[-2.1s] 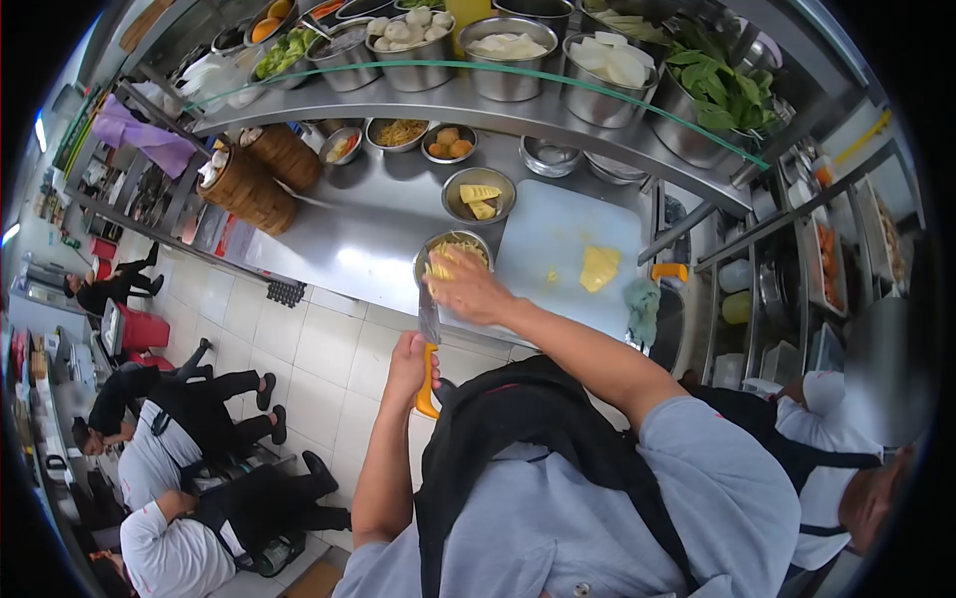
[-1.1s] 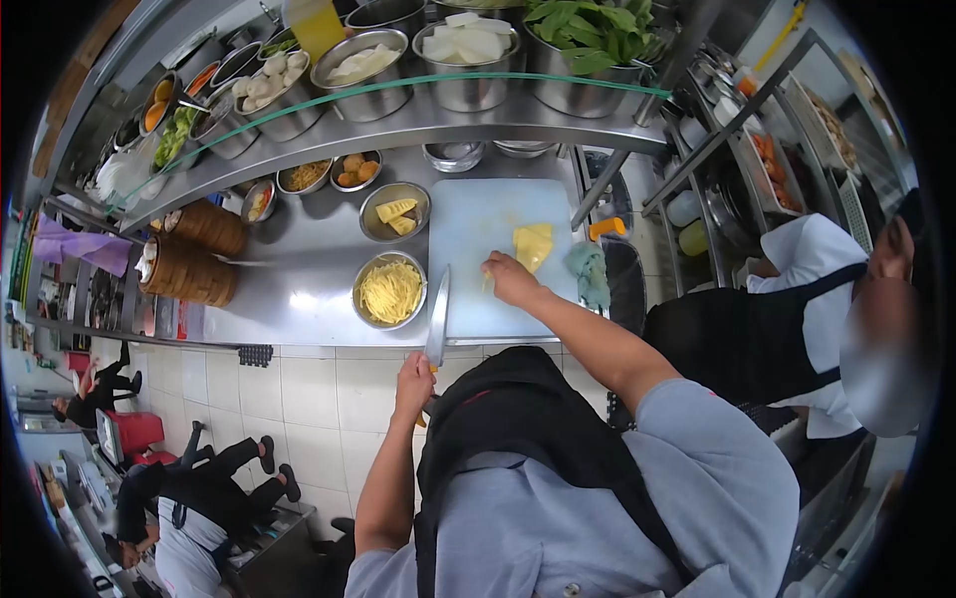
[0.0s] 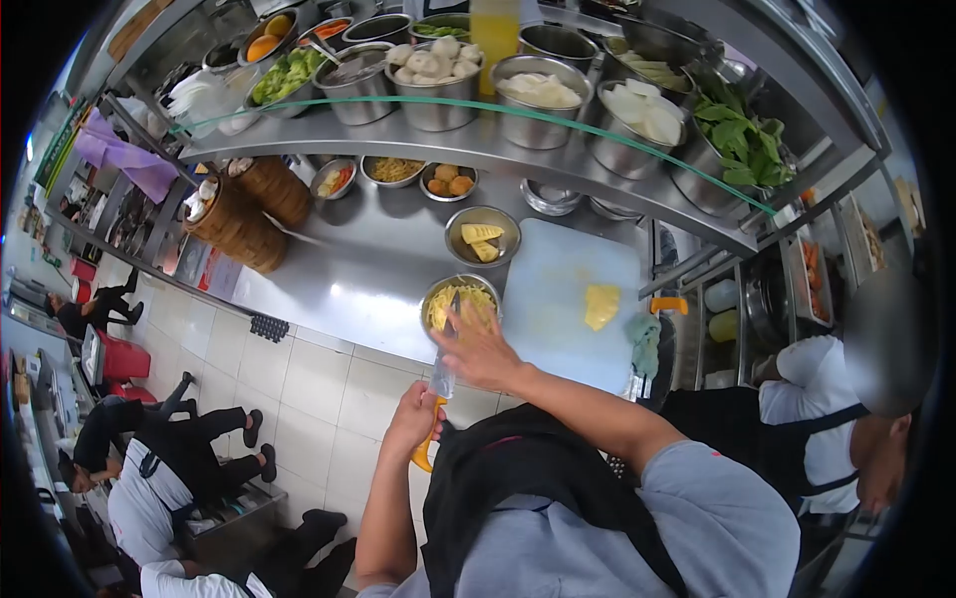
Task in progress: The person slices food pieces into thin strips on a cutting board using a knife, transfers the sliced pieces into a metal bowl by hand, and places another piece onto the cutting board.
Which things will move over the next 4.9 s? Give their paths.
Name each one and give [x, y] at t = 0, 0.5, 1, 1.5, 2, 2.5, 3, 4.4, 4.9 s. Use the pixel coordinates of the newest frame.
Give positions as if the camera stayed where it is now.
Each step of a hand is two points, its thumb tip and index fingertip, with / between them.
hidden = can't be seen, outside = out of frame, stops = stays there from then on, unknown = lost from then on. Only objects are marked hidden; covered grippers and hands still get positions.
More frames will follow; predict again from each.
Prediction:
knife with orange handle: [442, 374] [389, 391] [428, 373] [502, 383] stops
large yellow bamboo shoot slice: [600, 306] [600, 306] [598, 307] [596, 309] [539, 340] stops
small yellow bamboo shoot slice: hidden hidden hidden hidden [607, 296] [599, 296] [601, 290] [541, 335] [540, 339]
left hand: [431, 389]/[438, 396] [371, 410]/[376, 416] [417, 406]/[419, 407] [497, 411]/[495, 410] stops
right hand: [446, 363]/[437, 338] [441, 337]/[448, 309] [608, 310]/[624, 303] [609, 309]/[615, 301] [565, 325]/[573, 319] [606, 300]/[617, 296] [604, 292]/[602, 285] [549, 337]/[543, 322] [549, 338]/[543, 325]

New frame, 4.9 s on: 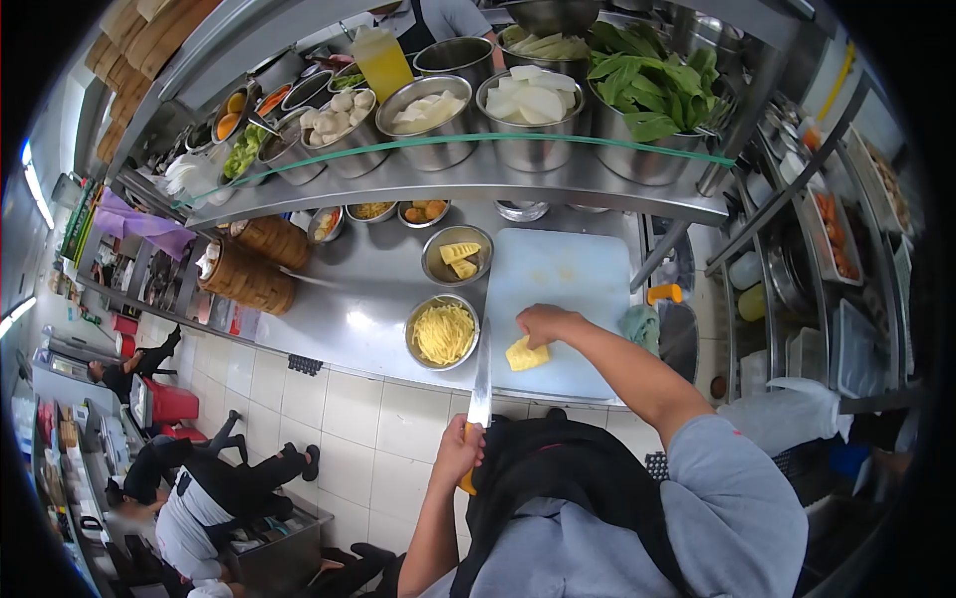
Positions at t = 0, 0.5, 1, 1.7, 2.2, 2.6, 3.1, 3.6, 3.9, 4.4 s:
knife with orange handle: [480, 398] [483, 395] [482, 395] [486, 382] stops
small yellow bamboo shoot slice: [523, 348] [525, 341] [534, 334] [542, 333] [525, 343] stops
right hand: [534, 346]/[528, 333] [531, 343]/[527, 333] [544, 334]/[534, 325] [580, 335]/[580, 332] [538, 342]/[528, 336] stops

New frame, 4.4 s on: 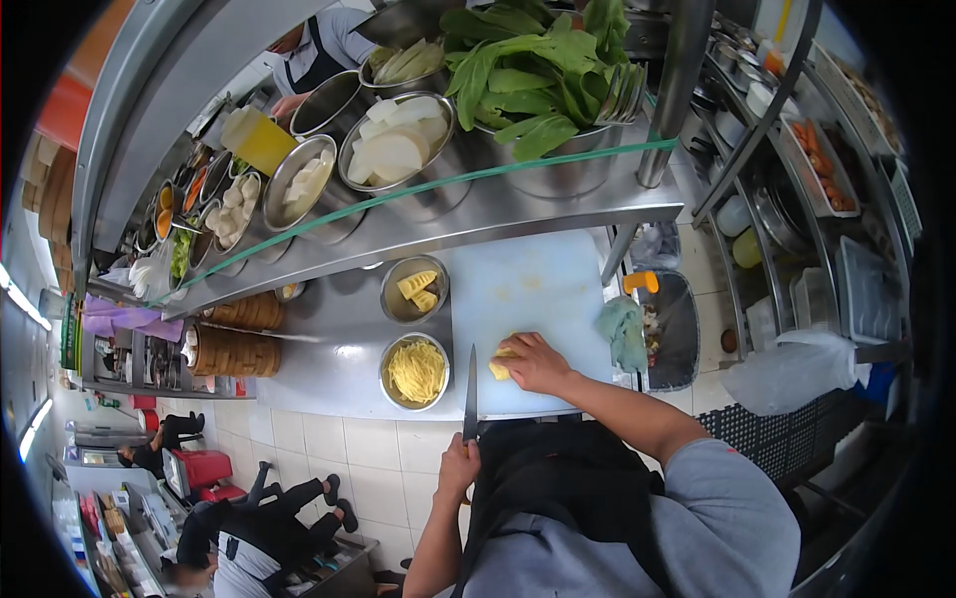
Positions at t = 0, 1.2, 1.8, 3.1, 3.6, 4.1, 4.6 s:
knife with orange handle: [471, 411] [471, 407] [476, 411] [481, 398] stops
left hand: [473, 440]/[466, 443] [471, 438]/[463, 439] [472, 444]/[465, 444] [478, 431]/[470, 426] [480, 430]/[474, 425] stops

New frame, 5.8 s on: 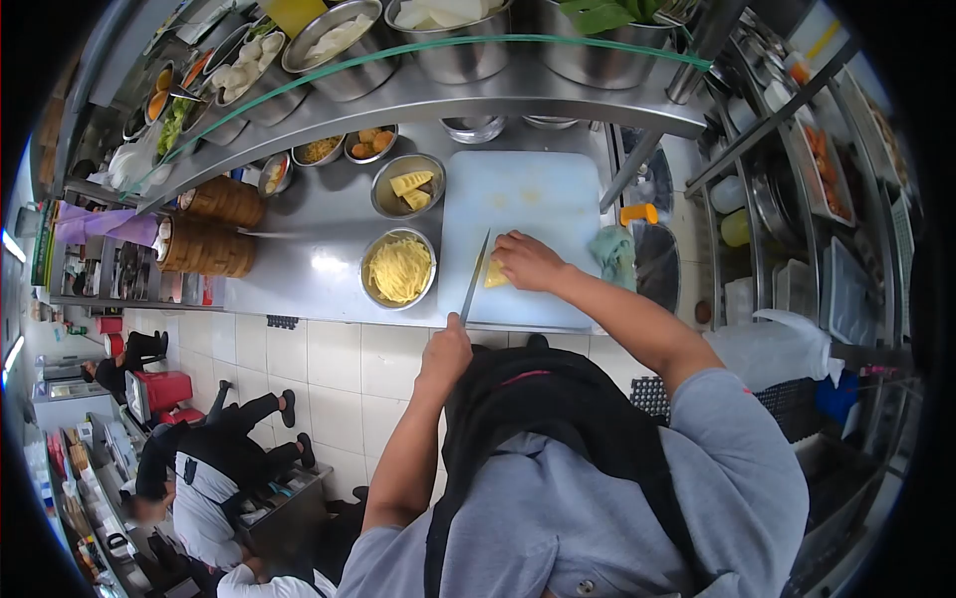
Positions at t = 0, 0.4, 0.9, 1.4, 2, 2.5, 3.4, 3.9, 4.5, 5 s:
knife with orange handle: [469, 296] [478, 296] [480, 304] [483, 292] [474, 294] [485, 303] [489, 293] [487, 290] [482, 298] [493, 291]
left hand: [459, 332]/[454, 325] [468, 332]/[463, 324] [471, 336]/[466, 328] [473, 328]/[468, 320] [476, 330]/[470, 332] [479, 337]/[471, 333] [481, 328]/[475, 319] [477, 324]/[471, 316] [475, 331]/[468, 324] [488, 323]/[481, 317]

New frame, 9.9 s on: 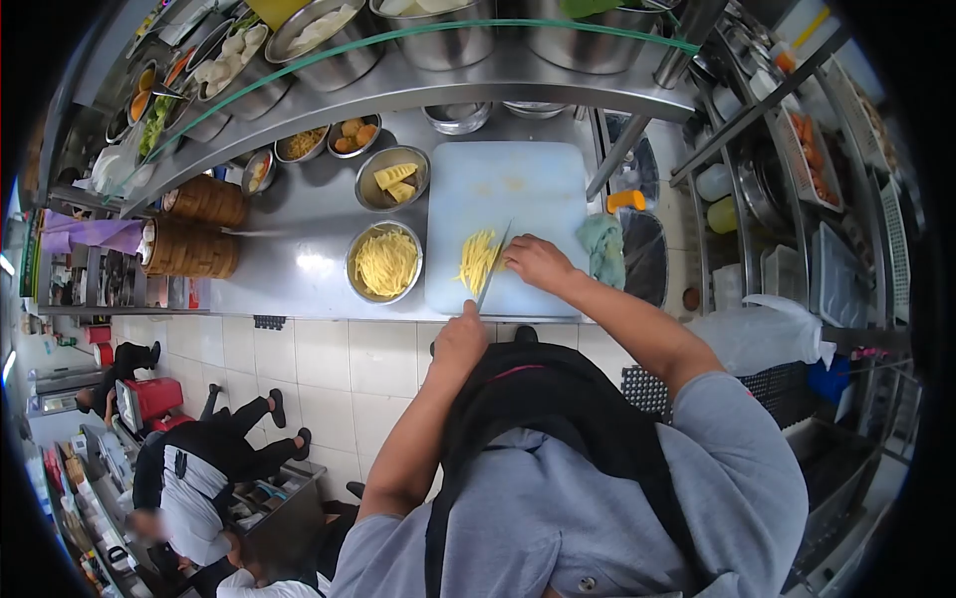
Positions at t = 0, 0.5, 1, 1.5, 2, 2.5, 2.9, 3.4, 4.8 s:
knife with orange handle: [485, 286] [487, 294] [489, 291] [487, 291] [492, 294] [492, 295] [492, 297] [493, 293] [424, 314]
left hand: [474, 318]/[466, 314] [473, 332]/[469, 325] [478, 326]/[474, 321] [474, 325]/[470, 320] [480, 328]/[474, 324] [480, 327]/[473, 325] [478, 330]/[472, 326] [482, 323]/[475, 320] [415, 353]/[409, 348]
right hand: [509, 265]/[509, 260] [510, 265]/[511, 260] [514, 266]/[512, 262] [513, 263]/[514, 260] [513, 264]/[515, 263] [514, 264]/[515, 263] [516, 264]/[518, 266] [520, 267]/[522, 269] [515, 272]/[509, 239]

